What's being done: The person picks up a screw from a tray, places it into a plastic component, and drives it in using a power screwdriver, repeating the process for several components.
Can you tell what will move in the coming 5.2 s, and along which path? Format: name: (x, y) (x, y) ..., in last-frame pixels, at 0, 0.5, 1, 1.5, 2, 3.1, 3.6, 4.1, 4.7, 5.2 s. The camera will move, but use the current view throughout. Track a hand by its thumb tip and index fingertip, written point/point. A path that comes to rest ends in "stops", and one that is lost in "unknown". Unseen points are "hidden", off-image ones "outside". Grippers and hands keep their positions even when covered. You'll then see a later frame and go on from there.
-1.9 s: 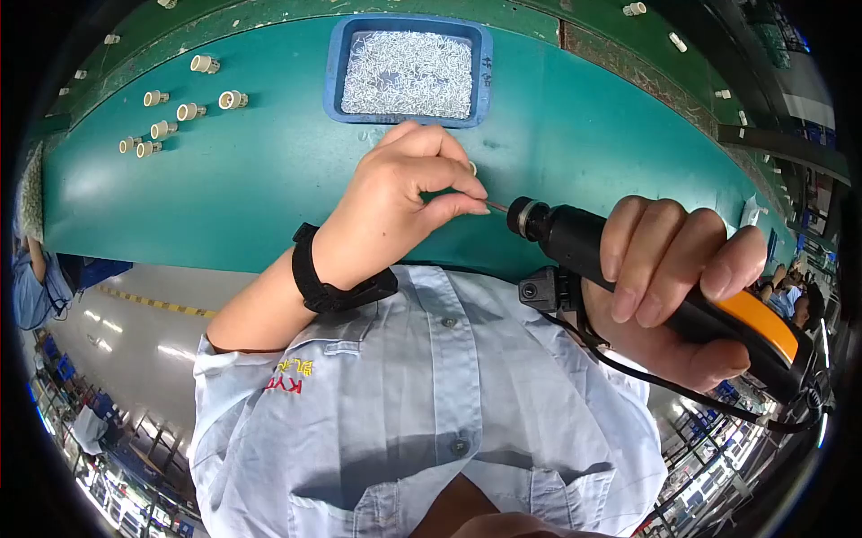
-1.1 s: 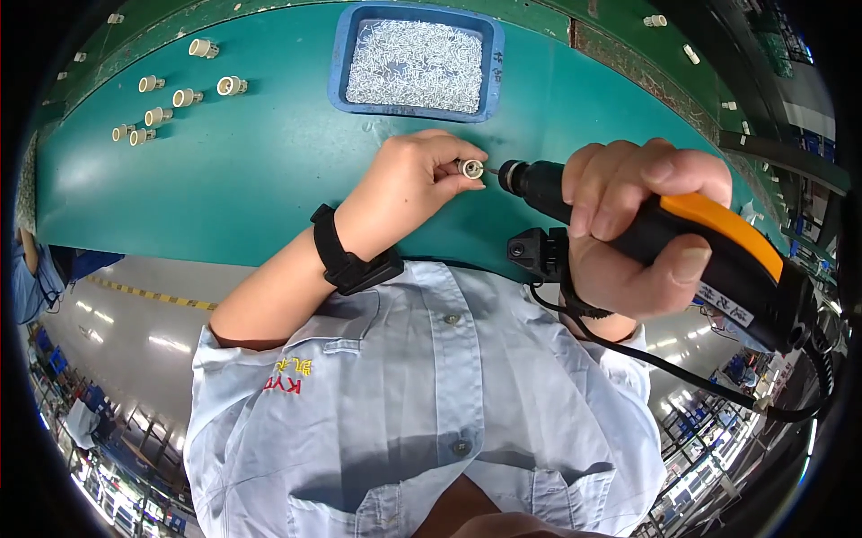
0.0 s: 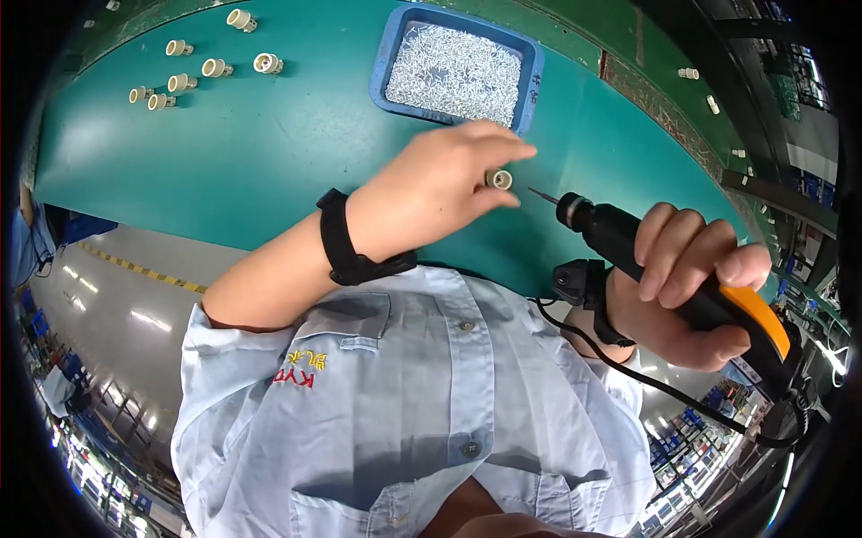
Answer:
black and orange power screwdriver: (680, 280) (690, 289) (697, 303) (684, 317) (676, 275) (649, 250) (644, 244) (633, 236) (700, 291) (698, 293)
cream plastic socket component: (500, 179) (500, 179) (500, 179) (500, 179) (490, 182) (488, 188) (489, 190) (490, 188) (467, 2) outside
small silver screw: hidden hidden (515, 176) (513, 220) (538, 197) hidden hidden hidden hidden hidden
left hand: (507, 174)/(514, 157) (465, 88)/(463, 83) (506, 184)/(514, 175) (501, 224)/(497, 209) (491, 201)/(497, 176) (488, 200)/(499, 177) (487, 199)/(499, 177) (486, 198)/(496, 177) outside outside
right hand: (733, 376)/(732, 267) (722, 340)/(711, 261) (742, 387)/(746, 305) (720, 411)/(729, 325) (723, 330)/(699, 229) (693, 288)/(648, 190) (683, 265)/(639, 175) (639, 236)/(604, 170) (726, 345)/(721, 275) (715, 323)/(707, 267)

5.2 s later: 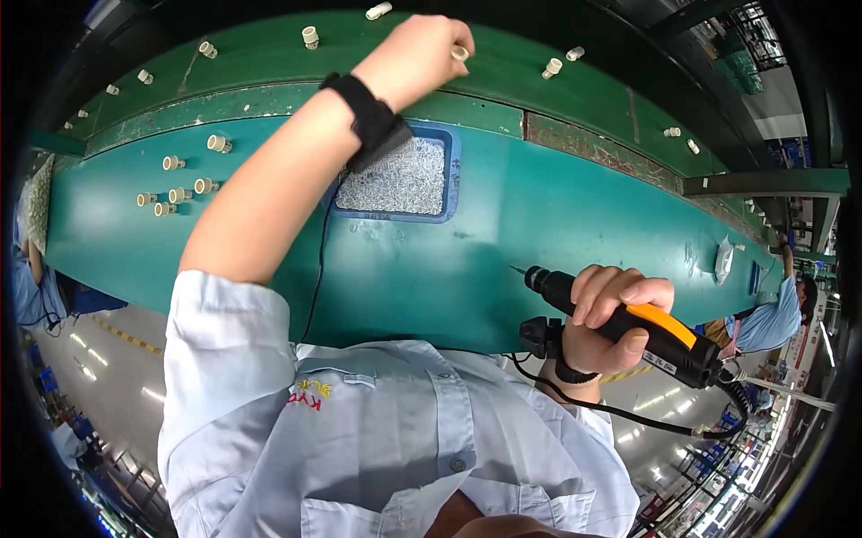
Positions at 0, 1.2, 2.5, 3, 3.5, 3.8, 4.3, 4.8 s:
black and orange power screwdriver: (622, 319) (640, 262) (629, 335) (589, 323) (538, 294) (517, 280) (547, 298) (608, 302)
cream plastic socket component: (459, 54) (446, 256) (446, 256) (441, 249) (443, 250) stops
small silver screw: hidden hidden hidden (449, 278) (419, 262) hidden hidden hidden
left hand: (461, 68)/(464, 54) (389, 163)/(390, 161) (427, 277)/(434, 264) (445, 271)/(452, 234) (447, 262)/(449, 241) (447, 263)/(449, 242) (446, 263)/(452, 237) (419, 187)/(414, 180)
right hand: (645, 343)/(631, 291) (614, 231)/(614, 214) (579, 350)/(566, 288) (650, 357)/(616, 268) (539, 290)/(533, 223) (523, 275)/(502, 221) (597, 362)/(574, 259) (649, 310)/(619, 266)

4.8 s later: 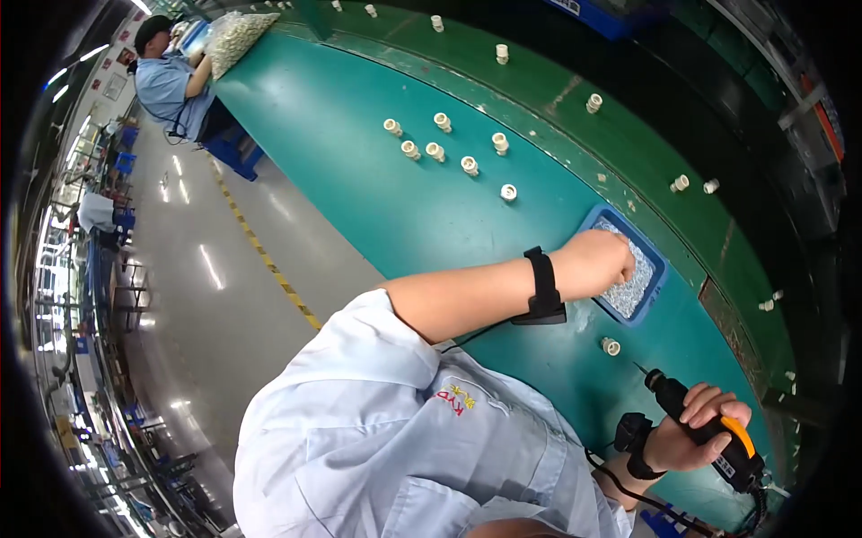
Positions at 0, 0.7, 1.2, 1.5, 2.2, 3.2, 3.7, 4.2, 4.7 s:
black and orange power screwdriver: (706, 426) (710, 410) (709, 426) (706, 439) (694, 398) (685, 386) (720, 456) (707, 480) (693, 460)
cream plastic socket component: (610, 347) (610, 347) (610, 345) (610, 344) (610, 341) (610, 341) (715, 219) (749, 241) (749, 241)
cream plastic socket component: (680, 183) (680, 183) (680, 183) (680, 183) (680, 183) (680, 183) (680, 183) (734, 244) (614, 347)
small silver screw: hidden hidden (620, 357) (617, 365) (644, 344) hidden hidden hidden hidden
left hand: (616, 285)/(616, 277) (620, 269)/(622, 268) (609, 358)/(616, 349) (606, 364)/(615, 356) (600, 351)/(613, 337) (599, 352)/(613, 343) (695, 203)/(702, 201) (714, 233)/(715, 228) (597, 334)/(603, 329)
right hand: (726, 440)/(723, 407) (736, 412)/(730, 384) (728, 458)/(728, 408) (716, 483)/(722, 430) (705, 410)/(705, 366) (673, 375)/(673, 347) (725, 479)/(732, 442) (707, 486)/(716, 461) (703, 453)/(707, 433)

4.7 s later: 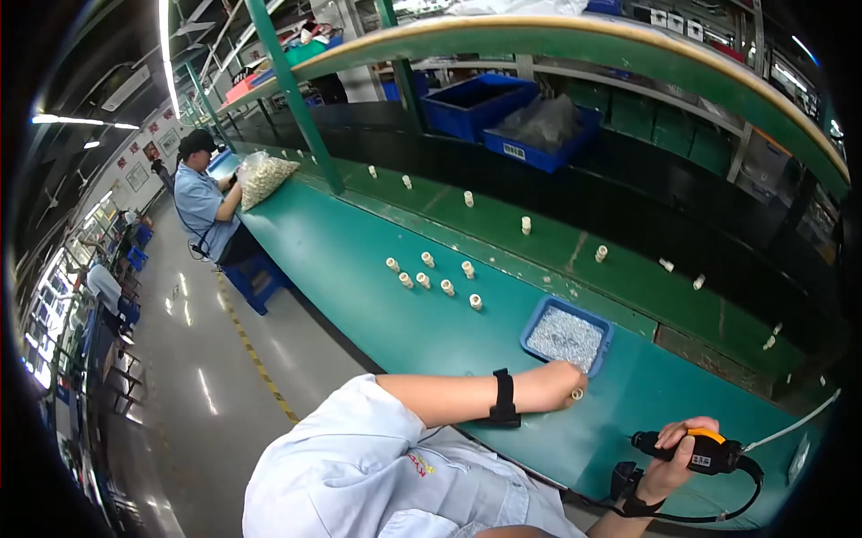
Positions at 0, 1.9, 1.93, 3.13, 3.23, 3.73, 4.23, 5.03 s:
black and orange power screwdriver: (687, 449) (645, 398) (643, 396) (629, 367) (625, 366) (618, 358) (662, 392) (638, 392)
left hand: (569, 398)/(573, 393) (570, 398)/(574, 392) (570, 400)/(574, 393) (574, 408)/(578, 393) (574, 408)/(578, 394) (572, 408)/(579, 395) (561, 350)/(562, 346) (567, 410)/(571, 399)
right hand: (690, 435)/(691, 424) (675, 430)/(668, 382) (673, 427)/(664, 382) (635, 355)/(629, 347) (628, 354)/(624, 348) (614, 358)/(616, 350) (676, 408)/(671, 382) (670, 419)/(656, 378)

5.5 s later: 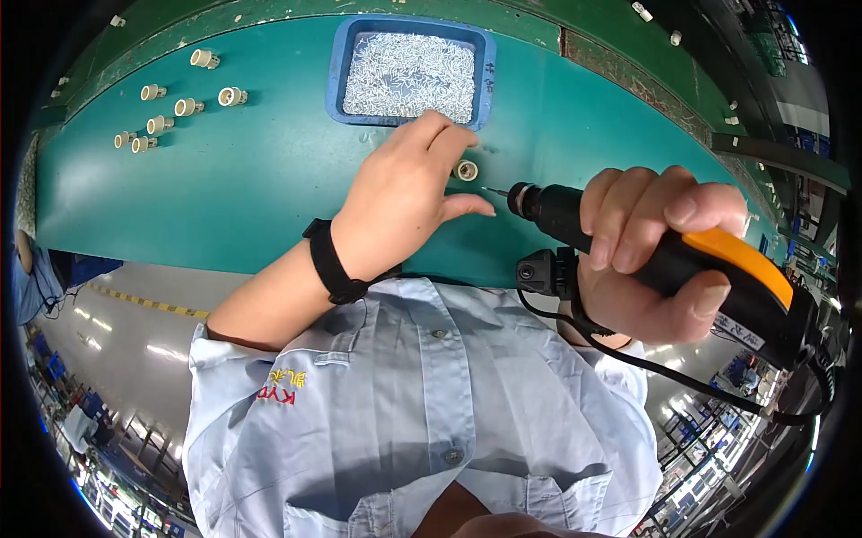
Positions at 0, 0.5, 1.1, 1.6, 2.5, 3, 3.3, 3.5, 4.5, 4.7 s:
black and orange power screwdriver: (660, 262) (639, 211) (605, 188) (706, 253) (693, 247) (682, 255) (680, 259) (678, 261) (667, 278) (667, 278)
cream plastic socket component: (466, 171) (468, 166) (467, 168) outside hidden hidden hidden hidden hidden hidden
cream plastic socket component: outside outside outside outside (457, 179) (459, 175) (459, 175) (459, 175) hidden hidden
left hand: (477, 182)/(476, 161) (464, 180)/(473, 155) (465, 178)/(470, 157) outside (464, 189)/(474, 171) (437, 110)/(433, 94) (426, 92)/(420, 82) (429, 86)/(421, 80) (467, 191)/(463, 178) (468, 199)/(468, 183)
right hand: (724, 327)/(684, 218) (676, 217)/(613, 132) (599, 165)/(564, 120) (745, 333)/(737, 246) (737, 287)/(717, 213) (731, 312)/(713, 225) unknown

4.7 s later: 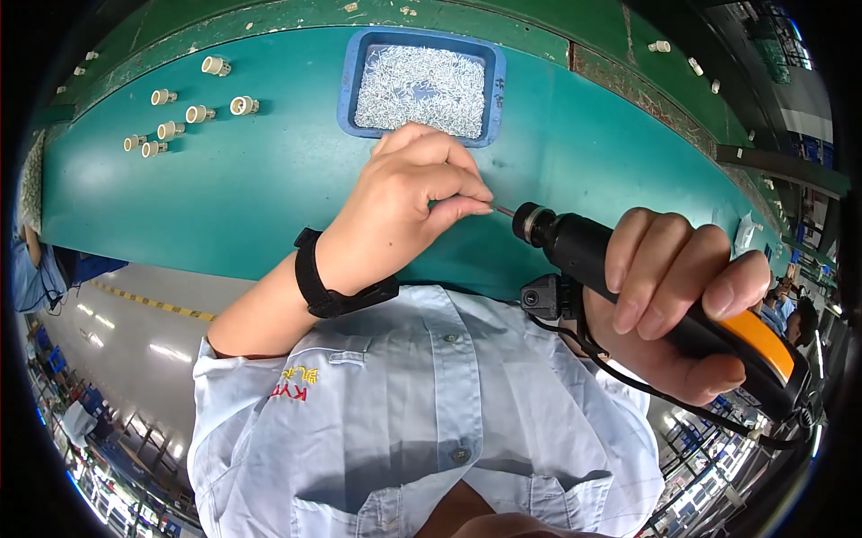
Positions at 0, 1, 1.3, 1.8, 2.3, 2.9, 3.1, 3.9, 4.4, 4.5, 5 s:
black and orange power screwdriver: (667, 296) (612, 239) (595, 228) (615, 244) (660, 265) (690, 286) (703, 283) (684, 249) (704, 291) (690, 296) (653, 310)
small silver screw: hidden hidden hidden hidden hidden hidden hidden hidden hidden (487, 184) (489, 221)
left hand: (477, 213)/(477, 197) (474, 205)/(475, 186) (476, 205)/(477, 185) (477, 202)/(481, 182) (415, 111)/(409, 99) (419, 103)/(415, 88) (421, 99)/(423, 78) (421, 92)/(425, 84) (468, 162)/(481, 151) (475, 188)/(487, 177) (473, 224)/(473, 209)
right hand: (724, 403)/(726, 307) (622, 262)/(589, 176) (604, 245)/(575, 176) (672, 289)/(625, 179) (713, 345)/(694, 239) (692, 336)/(690, 248) (695, 304)/(675, 232) (649, 221)/(649, 182) (747, 342)/(731, 245) (745, 368)/(734, 265) (713, 398)/(704, 304)

